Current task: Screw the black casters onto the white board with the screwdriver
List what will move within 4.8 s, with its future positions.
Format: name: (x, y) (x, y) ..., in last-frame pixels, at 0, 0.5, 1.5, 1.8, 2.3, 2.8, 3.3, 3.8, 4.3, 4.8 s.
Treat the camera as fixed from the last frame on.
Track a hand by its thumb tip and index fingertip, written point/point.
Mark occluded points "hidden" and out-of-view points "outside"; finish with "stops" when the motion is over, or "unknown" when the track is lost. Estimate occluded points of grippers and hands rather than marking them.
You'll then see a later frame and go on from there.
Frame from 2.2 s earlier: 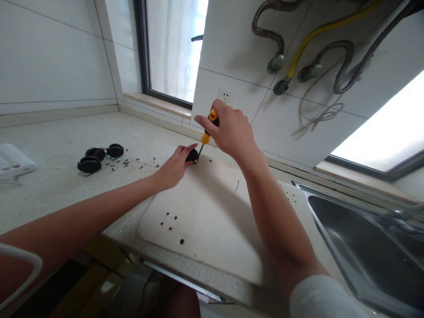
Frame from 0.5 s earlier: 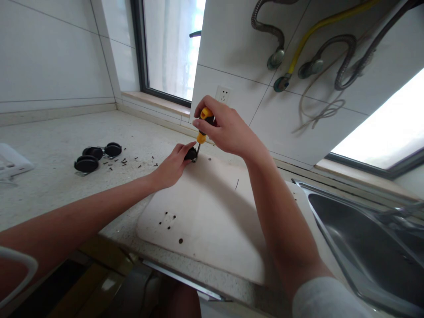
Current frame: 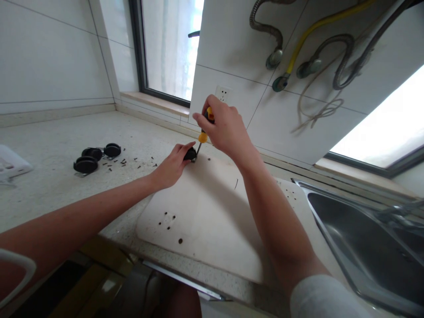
yellow and black screwdriver: (203, 135) (218, 120) (200, 128) (196, 134) (195, 122) (189, 123) (188, 122) (220, 113) (209, 135) (207, 137)
small dark screw: hidden hidden hidden hidden hidden (157, 148) (160, 145) (182, 139) (195, 160) (194, 160)
left hand: (188, 159)/(195, 143) (188, 160)/(195, 144) (138, 164)/(136, 167) (140, 164)/(139, 170) (151, 146)/(152, 143) (159, 149)/(160, 147) (161, 145)/(162, 143) (177, 147)/(179, 140) (186, 156)/(192, 145) (186, 157)/(191, 145)
right hand: (196, 117)/(200, 118) (219, 75)/(234, 95) (193, 77)/(217, 99) (185, 91)/(211, 110) (209, 70)/(222, 99) (202, 73)/(215, 101) (208, 79)/(211, 94) (241, 70)/(248, 86) (210, 108)/(214, 113) (206, 110)/(208, 113)

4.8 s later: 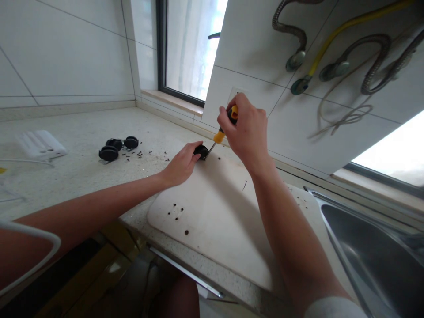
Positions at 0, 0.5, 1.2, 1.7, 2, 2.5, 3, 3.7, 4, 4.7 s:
left hand: (198, 154)/(203, 143) (197, 153)/(203, 143) (196, 153)/(203, 142) (196, 153)/(204, 142) (196, 154)/(203, 142) (197, 153)/(207, 143) (202, 155)/(202, 140) (197, 163)/(202, 160) stops
right hand: (222, 109)/(224, 112) (220, 110)/(222, 113) (210, 121)/(214, 115) (217, 125)/(222, 125) (221, 131)/(229, 131) (223, 137)/(221, 128) (216, 142)/(223, 125) (215, 135)/(229, 124) (216, 138)/(226, 124) (212, 128)/(228, 122)

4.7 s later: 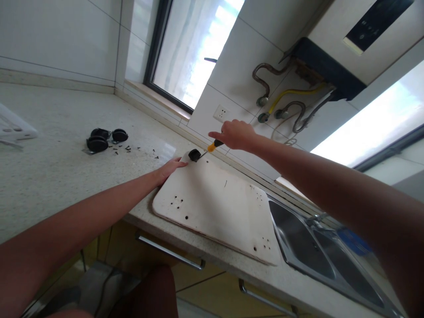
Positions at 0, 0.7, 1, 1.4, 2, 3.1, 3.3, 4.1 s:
yellow and black screwdriver: (213, 147) (213, 145) (212, 146) (213, 146) (220, 151) (193, 147) stops
white board: (216, 206) (216, 206) (216, 206) (216, 206) (217, 207) (224, 213) stops
left hand: (191, 165)/(192, 161) (192, 164)/(192, 161) (192, 165)/(192, 161) (192, 164)/(192, 162) (189, 165)/(189, 165) (187, 199)/(179, 194) (179, 186)/(173, 192) (160, 158)/(160, 162)
right hand: (211, 138)/(221, 136) (212, 143)/(220, 136) (212, 143)/(219, 138) (212, 139)/(221, 138) (219, 143)/(231, 147) (198, 147)/(198, 151) (199, 148)/(199, 152) (201, 150)/(200, 152)

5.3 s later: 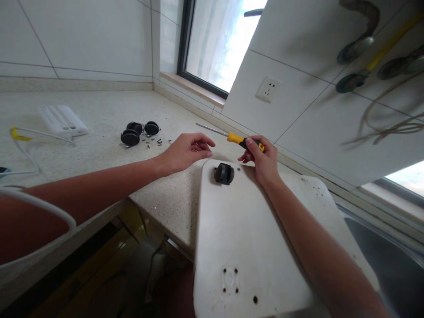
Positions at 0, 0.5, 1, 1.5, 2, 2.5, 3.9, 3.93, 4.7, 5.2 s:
yellow and black screwdriver: (234, 138) (238, 143) (234, 146) (234, 145) (237, 141) (247, 135) (235, 126) (236, 126) (227, 135) (228, 142)
small dark screw: hidden (193, 135) (194, 141) (193, 139) (193, 131) (205, 117) (212, 172) (211, 172) hidden hidden
left hand: (212, 154)/(213, 149) (191, 139)/(193, 135) (193, 141)/(196, 137) (191, 141)/(196, 137) (193, 144)/(192, 130) (234, 186)/(238, 168) (237, 213)/(243, 196) (237, 214)/(243, 196) (237, 216)/(241, 201) (236, 217)/(241, 201)
right hand: (245, 138)/(244, 141) (250, 139)/(249, 143) (244, 143)/(246, 144) (243, 146)/(246, 143) (247, 146)/(251, 140) (263, 135)/(258, 137) (236, 83)/(247, 106) (236, 83)/(247, 106) (229, 101)/(230, 102) (224, 98)/(226, 99)

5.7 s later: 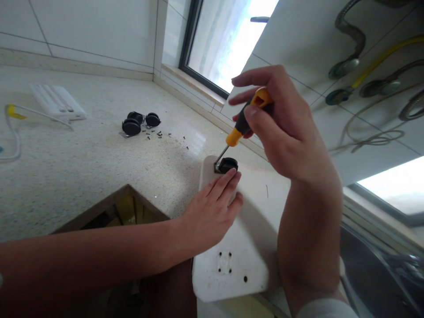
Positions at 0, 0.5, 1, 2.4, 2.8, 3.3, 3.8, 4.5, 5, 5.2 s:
yellow and black screwdriver: (236, 134) (240, 138) (239, 138) (239, 143) (239, 144) (244, 145) (242, 144) (235, 140) (232, 131) (231, 132)
left hand: (233, 208)/(237, 194) (233, 209)/(237, 194) (232, 209)/(237, 195) (232, 209)/(236, 195) (232, 208)/(236, 195) (232, 208)/(236, 195) (232, 208)/(236, 195) (231, 209)/(235, 195) (215, 162)/(219, 155) (191, 149)/(195, 147)
right hand: (243, 108)/(231, 91) (241, 112)/(246, 107) (240, 120)/(244, 110) (238, 133)/(242, 119) (242, 130)/(245, 112) (244, 135)/(250, 123) (247, 134)/(259, 126) (232, 117)/(261, 123) (250, 122)/(246, 126) (249, 124)/(244, 127)

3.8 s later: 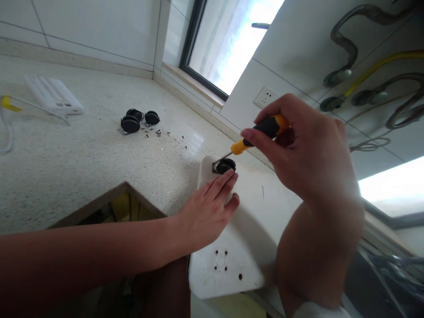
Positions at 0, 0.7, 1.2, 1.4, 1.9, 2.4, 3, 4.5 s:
yellow and black screwdriver: (242, 145) (236, 140) (231, 133) (230, 133) (231, 134) (229, 137) (228, 138) (224, 134)
left hand: (229, 207)/(233, 195) (228, 208)/(233, 194) (214, 161)/(218, 155) (190, 148)/(194, 147) (188, 150)/(187, 153) (186, 151)/(183, 152) (181, 151)/(178, 153) (189, 135)/(188, 132)
right hand: (247, 135)/(259, 128) (234, 118)/(261, 125) (249, 124)/(244, 127) (248, 126)/(243, 129) (248, 126)/(243, 131) (246, 126)/(242, 131) (244, 126)/(241, 132) (241, 127)/(239, 129)

